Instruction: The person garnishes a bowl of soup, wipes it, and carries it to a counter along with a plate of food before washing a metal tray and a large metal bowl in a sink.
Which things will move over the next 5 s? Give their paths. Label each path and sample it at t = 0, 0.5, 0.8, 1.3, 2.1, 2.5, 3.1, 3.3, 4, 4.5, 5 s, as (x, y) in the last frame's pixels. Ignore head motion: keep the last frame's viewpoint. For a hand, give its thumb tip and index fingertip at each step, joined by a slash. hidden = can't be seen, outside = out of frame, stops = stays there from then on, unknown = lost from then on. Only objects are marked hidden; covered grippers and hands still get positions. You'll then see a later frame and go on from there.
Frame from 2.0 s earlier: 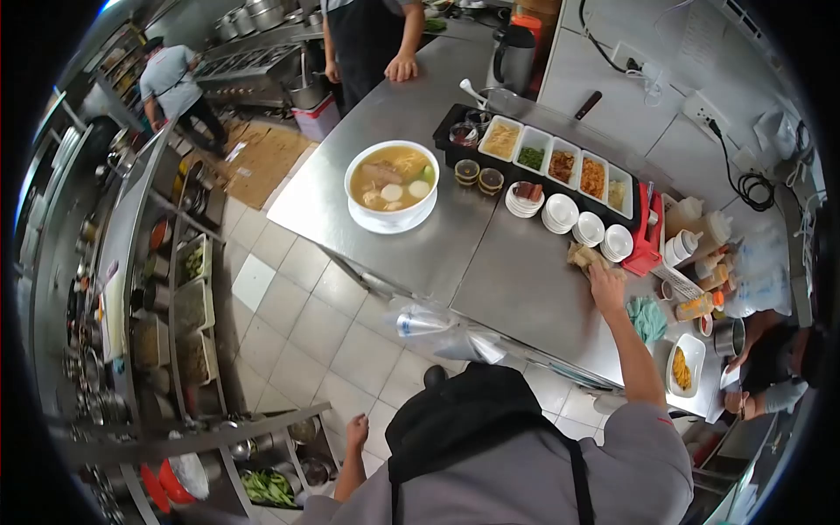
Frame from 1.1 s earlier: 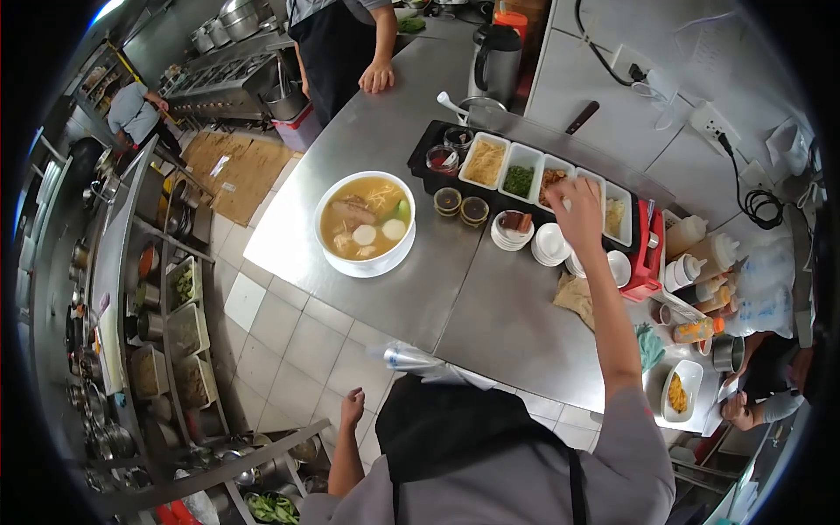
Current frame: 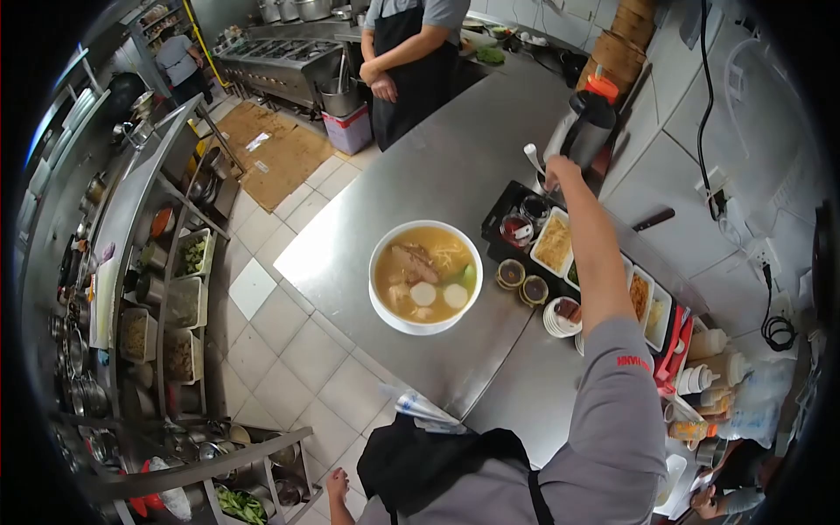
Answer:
metal tongs: hidden hidden (585, 169) (567, 229) (572, 245) (576, 241) (558, 235) (490, 256) (579, 251) (573, 250) (557, 229)
left hand: (342, 467)/(342, 465) (341, 473)/(342, 472) (339, 460)/(340, 458) (339, 443)/(340, 440) (342, 456)/(341, 452) (341, 460)/(341, 457) (341, 461)/(342, 458) (341, 462)/(342, 458) (345, 462)/(347, 459) (344, 460)/(344, 457) (344, 455)/(344, 452)
right hand: (556, 183)/(553, 170) (562, 180)/(562, 179) (606, 168)/(610, 166) (597, 232)/(600, 227) (596, 247)/(598, 239) (603, 244)/(606, 238) (600, 239)/(602, 228) (529, 253)/(528, 244) (607, 245)/(603, 239) (603, 239)/(593, 235) (606, 222)/(590, 211)

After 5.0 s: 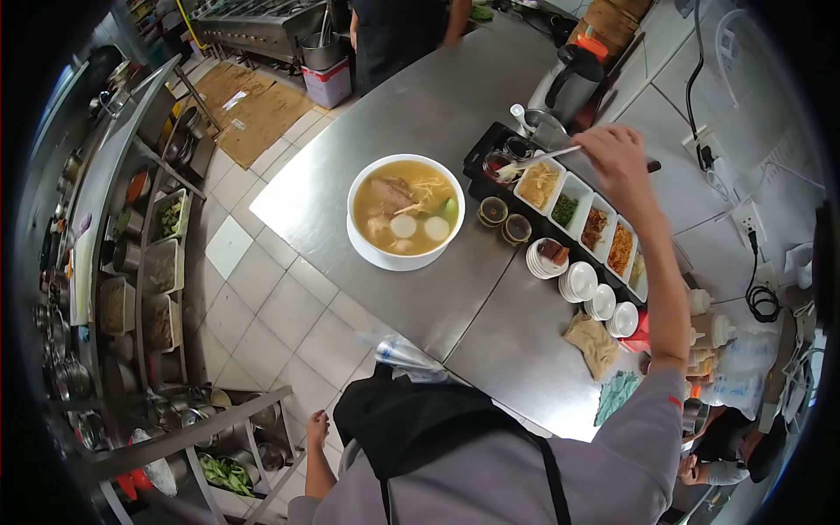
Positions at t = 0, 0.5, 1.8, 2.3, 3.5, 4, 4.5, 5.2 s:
metal tongs: (545, 156) (442, 176) (553, 160) (557, 169) (430, 185) (429, 182) (566, 157) (561, 158)
right hand: (594, 153)/(579, 139) (478, 165)/(467, 158) (574, 150)/(569, 149) (583, 157)/(579, 154) (461, 167)/(458, 166) (468, 167)/(462, 163) (595, 150)/(591, 147) (564, 205)/(564, 201)

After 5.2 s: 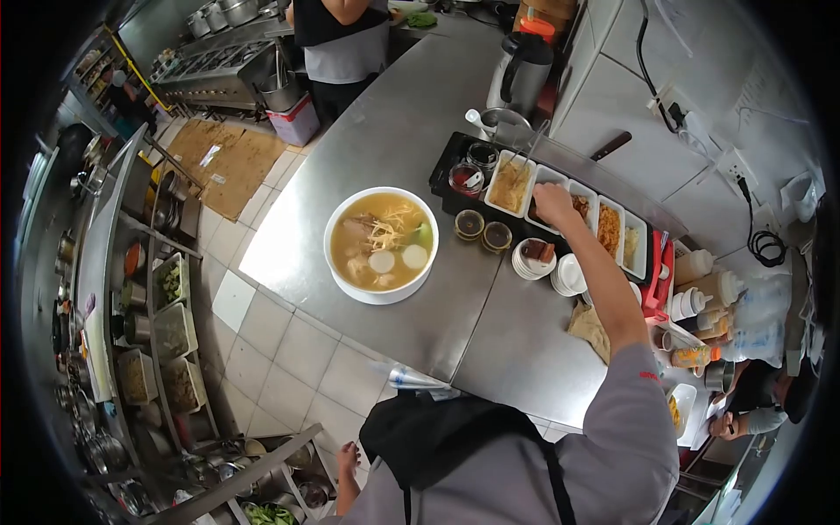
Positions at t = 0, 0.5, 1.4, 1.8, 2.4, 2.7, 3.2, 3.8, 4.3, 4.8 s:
tan wiping cloth: (588, 329) (588, 329) (588, 329) (588, 329) (588, 329) (588, 329) (588, 329) (592, 328) (453, 308) (432, 252)
left hand: (353, 439)/(353, 437) (347, 435)/(347, 432) (353, 447)/(354, 446) (349, 440)/(350, 438) (344, 436)/(345, 435) (329, 417)/(327, 412) (279, 375)/(277, 363) (321, 354)/(323, 340) (330, 301)/(326, 285) (338, 279)/(328, 252)
right hand: (541, 200)/(540, 195) (541, 187)/(541, 184) (402, 201)/(405, 197) (542, 198)/(542, 188) (481, 181)/(479, 171) (382, 223)/(384, 214) (361, 224)/(365, 218) (608, 341)/(610, 338) (468, 289)/(470, 283) (444, 231)/(436, 234)

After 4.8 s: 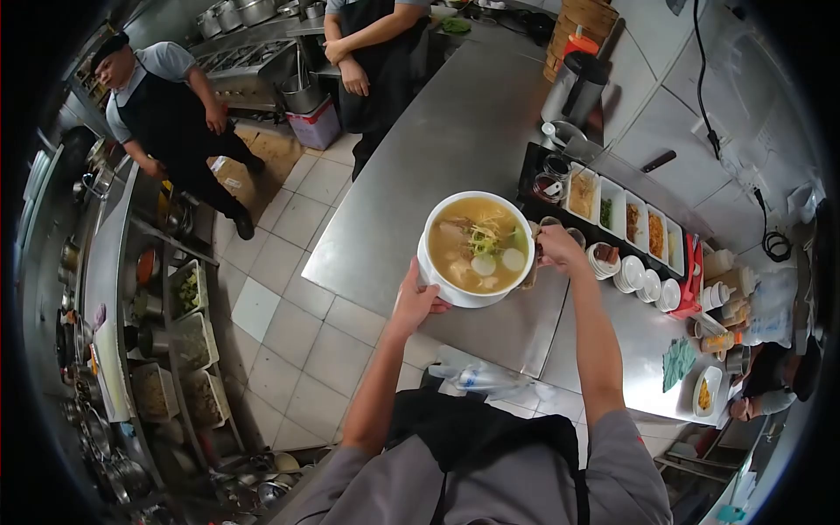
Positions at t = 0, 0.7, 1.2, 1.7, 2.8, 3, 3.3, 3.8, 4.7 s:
white bowl of soup on a saucer: (478, 247) (469, 243) (472, 242) (471, 243) (519, 288) (566, 317) (633, 375) (700, 439) (767, 410)
tan wiping cloth: (533, 256) (409, 222) (477, 305) (587, 299) stops
left hand: (436, 284)/(416, 257) (421, 285)/(411, 264) (360, 285)/(363, 273) (430, 197)/(436, 226) (491, 239)/(491, 259) (550, 263)/(540, 281) (643, 328)/(620, 337) (718, 404)/(695, 416) (777, 382)/(763, 392)
right hand: (536, 236)/(529, 239) (420, 196)/(432, 204) (494, 330)/(495, 325) (539, 241)/(512, 260) (590, 302)/(564, 294) (630, 338)/(600, 327) (681, 399)/(650, 383) (721, 463)/(704, 444) (776, 426)/(767, 415)

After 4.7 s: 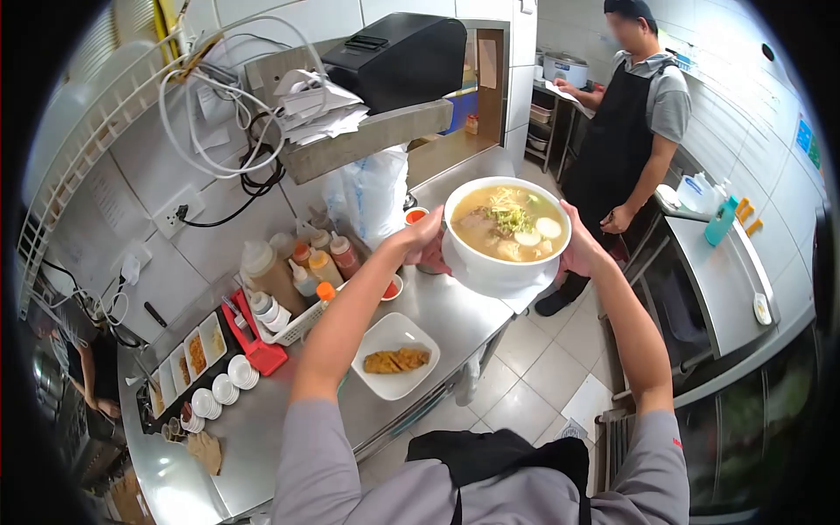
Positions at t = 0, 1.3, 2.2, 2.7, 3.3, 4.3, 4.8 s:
white bowl of soup on a saucer: (507, 228) (436, 166) stops
white square plate with fried food: (395, 357) (395, 357) (395, 357) (388, 369) (518, 253) (470, 201) (470, 201)
left hand: (450, 201)/(466, 233) (411, 164)/(423, 178) (473, 272)/(468, 273) (378, 396)/(377, 400) (435, 352)/(441, 351) (434, 363)/(438, 360) (552, 305)/(551, 306)
right hand: (565, 197)/(534, 216) (450, 143)/(446, 160) (415, 179)/(404, 170) (386, 330)/(389, 331) (526, 219)/(527, 227) (498, 164)/(502, 168) (597, 286)/(597, 285)

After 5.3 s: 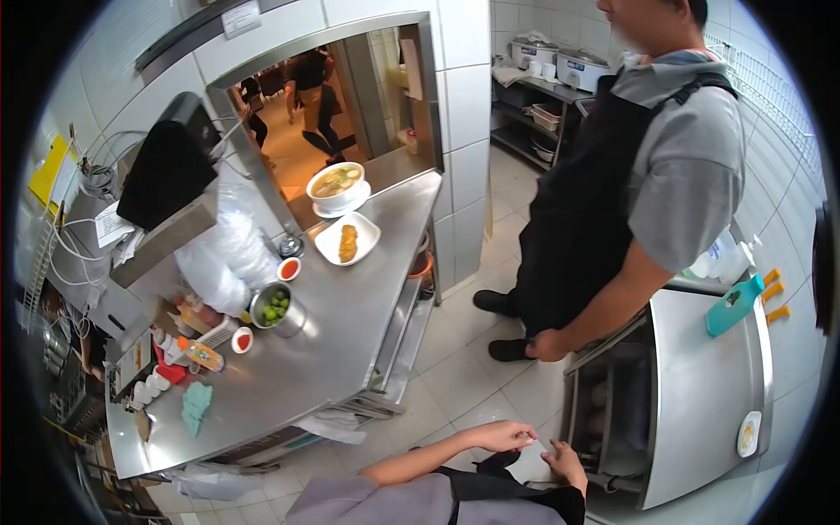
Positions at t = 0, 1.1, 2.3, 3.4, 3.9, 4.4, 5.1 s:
rectangular metal tray: hidden (645, 223) (645, 223) (645, 223) (646, 226) (669, 186) (654, 97)
blue-green scrub sponge: hidden hidden (647, 163) (633, 269) (692, 198) (696, 186) (702, 170)
left hand: (532, 437)/(536, 435) (612, 316)/(613, 322) (549, 178)/(549, 179) (643, 171)/(649, 176) (639, 201)/(639, 201) (676, 168)/(676, 170) (652, 80)/(648, 82)
right hand: (543, 453)/(554, 437) (692, 320)/(687, 318) (651, 160)/(653, 164) (632, 266)/(638, 272) (695, 195)/(700, 198) (700, 261)/(699, 270) (704, 165)/(707, 173)

